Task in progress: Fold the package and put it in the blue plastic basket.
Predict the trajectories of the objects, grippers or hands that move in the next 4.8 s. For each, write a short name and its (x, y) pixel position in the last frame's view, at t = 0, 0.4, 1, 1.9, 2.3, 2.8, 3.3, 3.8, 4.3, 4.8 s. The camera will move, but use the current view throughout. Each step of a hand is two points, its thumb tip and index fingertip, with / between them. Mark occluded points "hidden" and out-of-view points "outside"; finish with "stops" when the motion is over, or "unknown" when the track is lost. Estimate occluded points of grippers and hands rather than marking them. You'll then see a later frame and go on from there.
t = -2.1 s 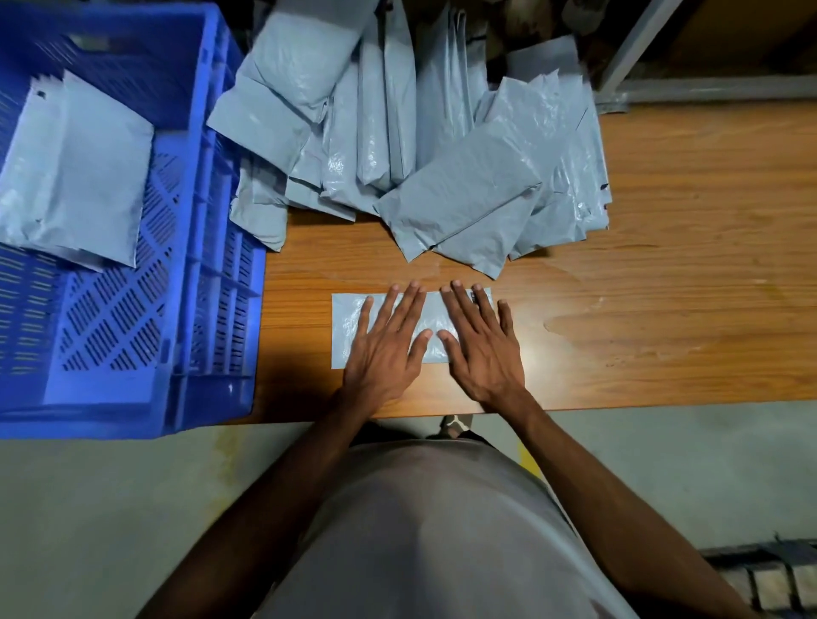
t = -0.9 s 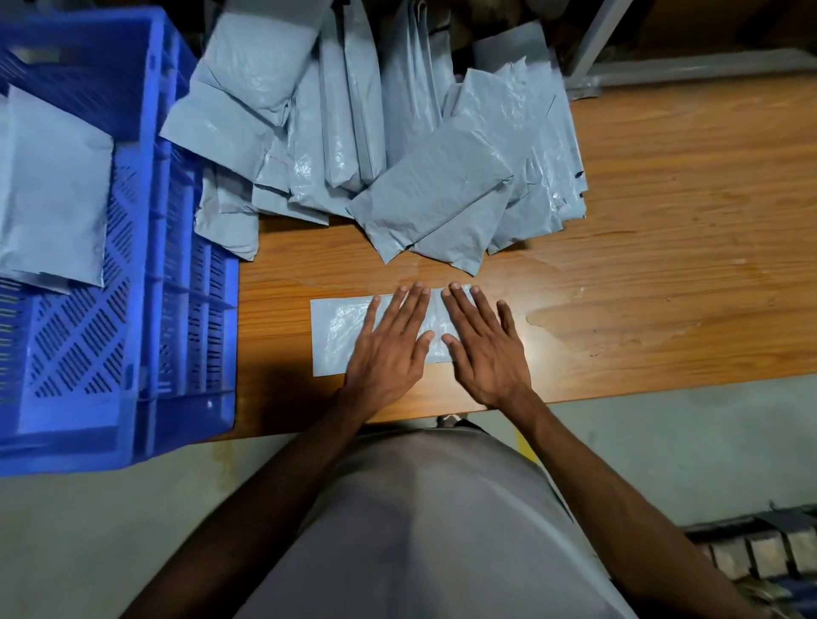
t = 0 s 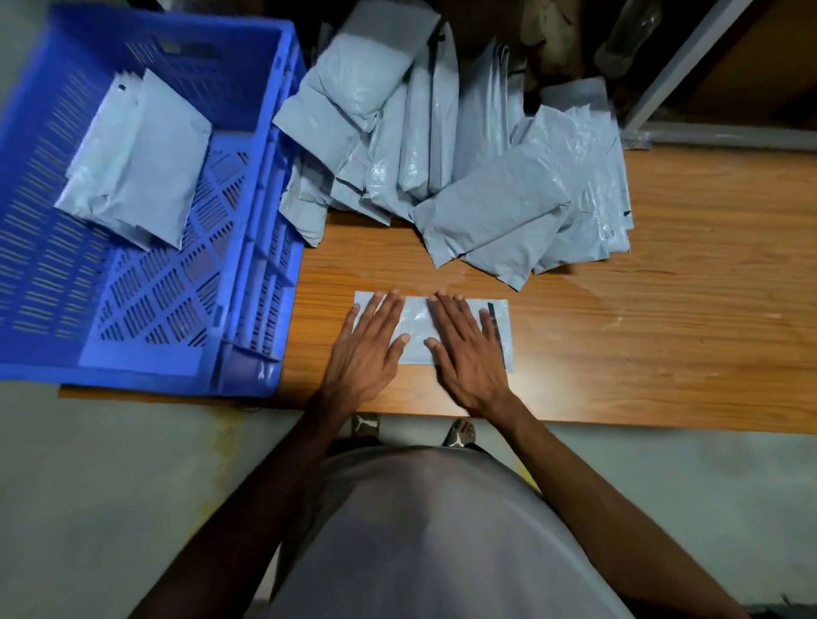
left hand: (402, 333)/(396, 296) (401, 333)/(392, 294) (406, 330)/(400, 282) (397, 368)/(401, 344) (420, 338)/(416, 296) (421, 335)/(419, 295) (444, 332)/(443, 293) (445, 331)/(445, 292) (469, 337)/(468, 297) (469, 336)/(469, 296)
right hand: (437, 336)/(439, 298) (432, 333)/(432, 296) (451, 323)/(452, 286) (459, 365)/(462, 352) (446, 338)/(452, 296) (447, 334)/(451, 294) (474, 334)/(480, 295) (472, 332)/(479, 293) (494, 334)/(497, 299) (494, 332)/(497, 297)

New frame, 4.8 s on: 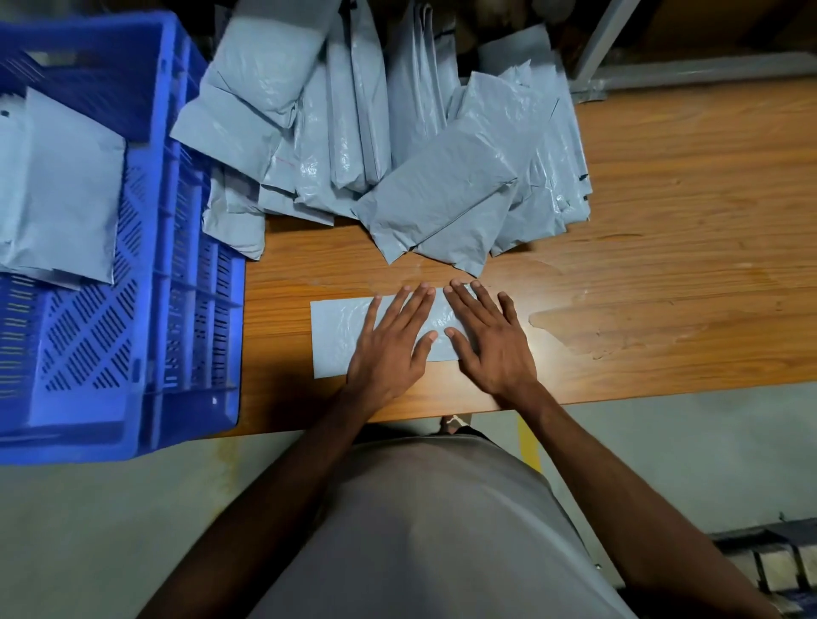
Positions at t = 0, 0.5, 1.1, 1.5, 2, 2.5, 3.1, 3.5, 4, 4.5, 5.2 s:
grey plastic mailer with black stripe: (396, 331) (377, 321) (363, 322) (371, 313) (347, 257) (143, 208) (56, 209) (82, 191) (88, 205) (84, 206) (60, 201)
left hand: (431, 332)/(426, 291) (381, 339)/(368, 298) (370, 353)/(355, 303) (356, 343)/(360, 334) (332, 274)/(320, 238) (95, 197)/(85, 184) (6, 223)/outside (28, 210)/(35, 197) (28, 219)/outside (59, 237)/outside (36, 194)/outside
right hand: (456, 326)/(455, 288) (414, 338)/(413, 294) (403, 341)/(404, 295) (394, 346)/(396, 298) (394, 243)/(375, 229) (201, 129)/(176, 119) (53, 140)/(30, 131) (91, 148)/(88, 108) (88, 162)/(96, 137) (97, 170)/(87, 141) (77, 145)/(63, 115)

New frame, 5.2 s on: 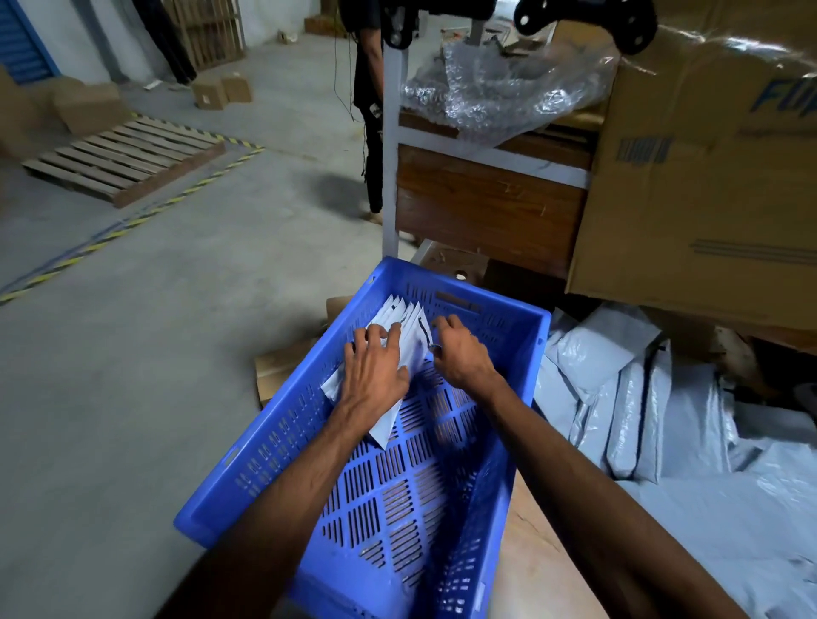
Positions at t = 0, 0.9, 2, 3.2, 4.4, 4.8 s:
small grey plastic mailer: (702, 523) (702, 523) (716, 574) outside outside outside
left hand: (402, 370)/(392, 326) (597, 444)/(595, 404) (642, 566)/(642, 519) outside/(637, 577) outside outside/(674, 618)
right hand: (437, 349)/(438, 329) (632, 441)/(630, 412) (698, 581)/(687, 522) outside/(695, 614) outside outside

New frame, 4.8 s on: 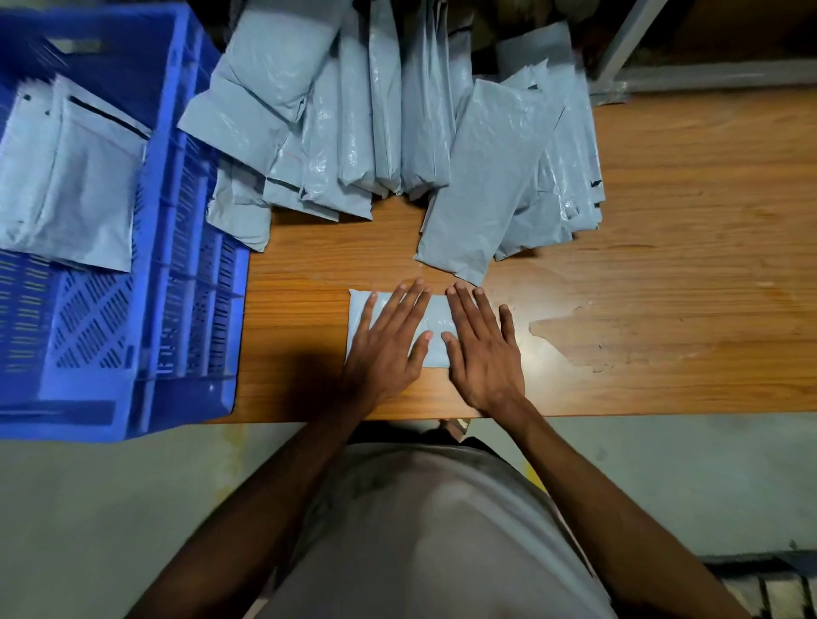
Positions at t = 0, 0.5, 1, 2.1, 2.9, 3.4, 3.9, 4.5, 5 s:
small grey plastic mailer: (421, 328) (414, 349) (401, 353) (401, 341) (407, 336) (409, 341) (412, 339) (410, 340) (402, 344)
left hand: (426, 333)/(422, 289) (393, 334)/(396, 283) (369, 389)/(381, 353) (395, 338)/(393, 297) (420, 341)/(419, 299) (419, 341)/(420, 300) (438, 339)/(440, 298) (439, 338)/(441, 299) (385, 339)/(380, 299)
right hand: (452, 332)/(459, 291) (447, 345)/(452, 311) (448, 395)/(435, 343) (420, 339)/(425, 298) (449, 341)/(454, 303) (449, 339)/(454, 302) (472, 339)/(481, 302) (471, 340)/(478, 302) (416, 339)/(423, 299)

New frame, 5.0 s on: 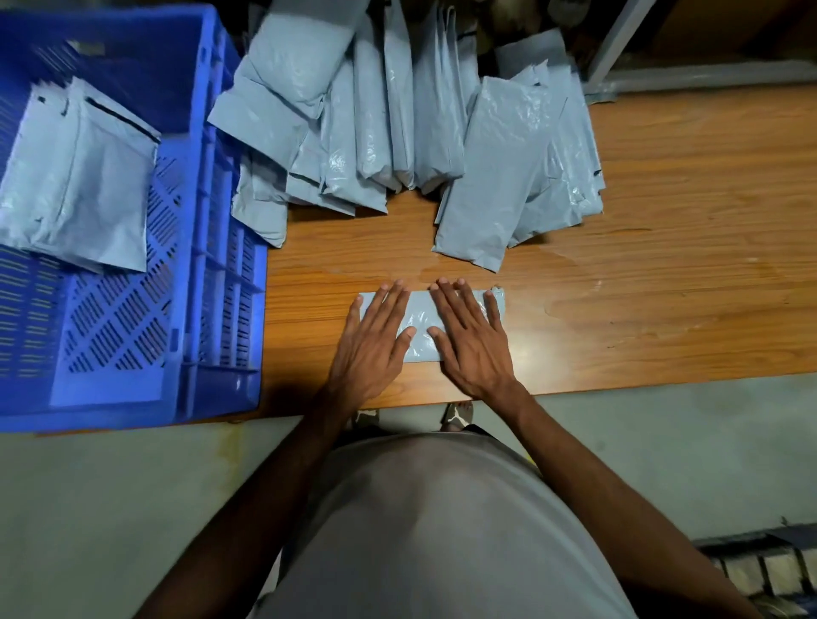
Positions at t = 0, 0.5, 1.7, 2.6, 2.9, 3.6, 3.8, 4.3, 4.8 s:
left hand: (408, 327)/(401, 288) (408, 326)/(401, 286) (389, 359)/(393, 331) (407, 316)/(398, 276) (407, 316)/(399, 275) (427, 320)/(423, 280) (427, 320)/(424, 280) (427, 317)/(425, 279) (448, 314)/(447, 278)
right hand: (438, 324)/(442, 286) (438, 321)/(439, 283) (455, 370)/(444, 331) (436, 311)/(436, 273) (435, 311)/(434, 273) (457, 314)/(454, 279) (457, 313)/(453, 278) (457, 312)/(451, 278) (480, 312)/(476, 280)

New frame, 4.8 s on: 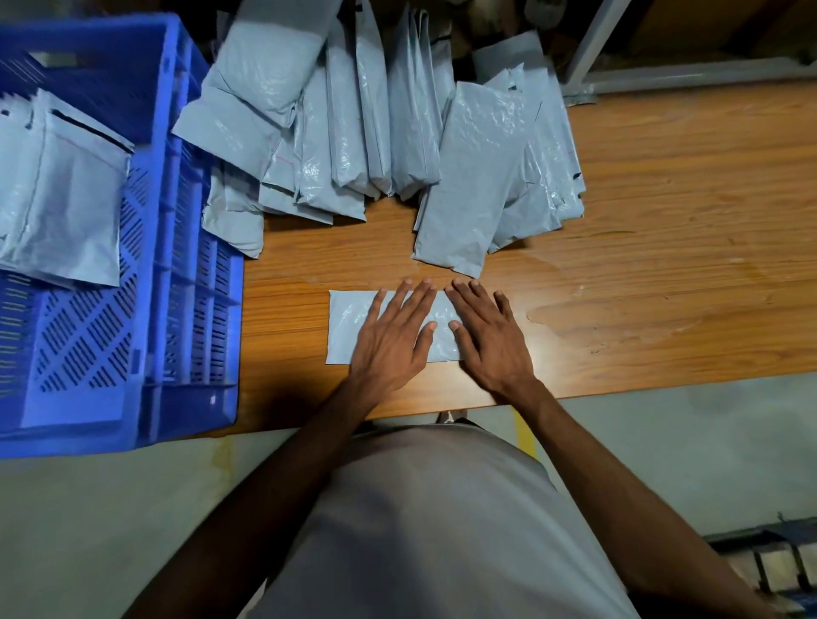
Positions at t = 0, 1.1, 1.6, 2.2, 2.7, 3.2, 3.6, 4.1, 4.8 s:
small grey plastic mailer: (402, 327) (396, 332) (396, 329) (395, 331) (392, 300) (397, 328) (399, 325) (397, 326) (322, 283)
left hand: (429, 322)/(428, 286) (382, 328)/(376, 291) (383, 329)/(373, 289) (372, 329)/(367, 285) (345, 323)/(362, 287) (377, 336)/(371, 295) (380, 334)/(374, 295) (379, 329)/(370, 280) (303, 273)/(306, 256)
right hand: (461, 320)/(457, 287) (420, 327)/(421, 289) (417, 325)/(415, 286) (416, 324)/(417, 284) (433, 332)/(413, 295) (412, 338)/(414, 297) (411, 337)/(412, 296) (411, 330)/(408, 296) (378, 258)/(355, 238)

